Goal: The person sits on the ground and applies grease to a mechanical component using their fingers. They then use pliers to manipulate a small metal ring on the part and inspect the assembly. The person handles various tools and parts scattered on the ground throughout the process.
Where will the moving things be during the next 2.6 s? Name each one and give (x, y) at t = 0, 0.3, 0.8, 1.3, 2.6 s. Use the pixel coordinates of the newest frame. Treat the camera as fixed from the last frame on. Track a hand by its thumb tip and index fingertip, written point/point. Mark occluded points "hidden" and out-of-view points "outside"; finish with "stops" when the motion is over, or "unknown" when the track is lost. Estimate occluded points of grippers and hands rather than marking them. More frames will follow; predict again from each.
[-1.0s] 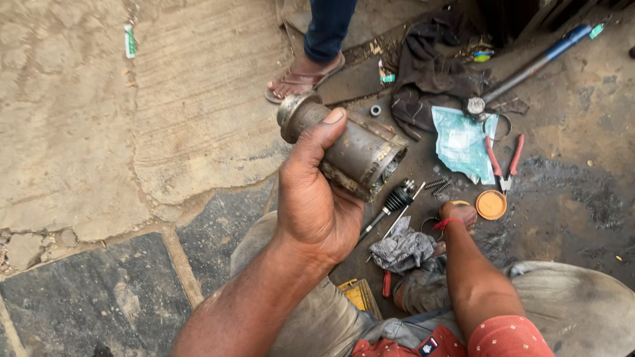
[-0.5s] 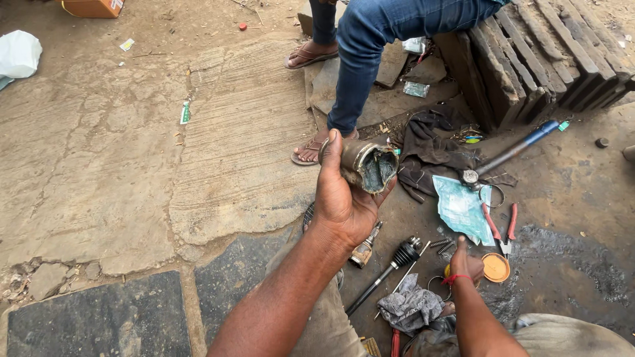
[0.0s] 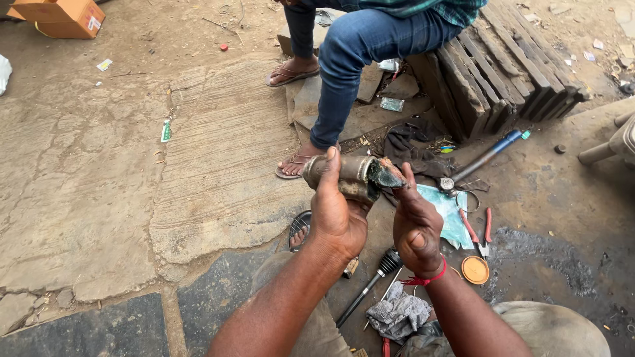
cylindrical metal CV joint housing: (345, 176) (340, 182) (321, 179) (348, 159) (351, 163)
left hand: (326, 154)/(346, 154) (328, 160)/(346, 157) (309, 161)/(320, 157) (365, 160)/(344, 141) (363, 150)/(362, 154)
right hand: (417, 236)/(396, 179) (361, 234)/(374, 170) (385, 255)/(379, 194) (407, 244)/(392, 168) (426, 225)/(423, 191)

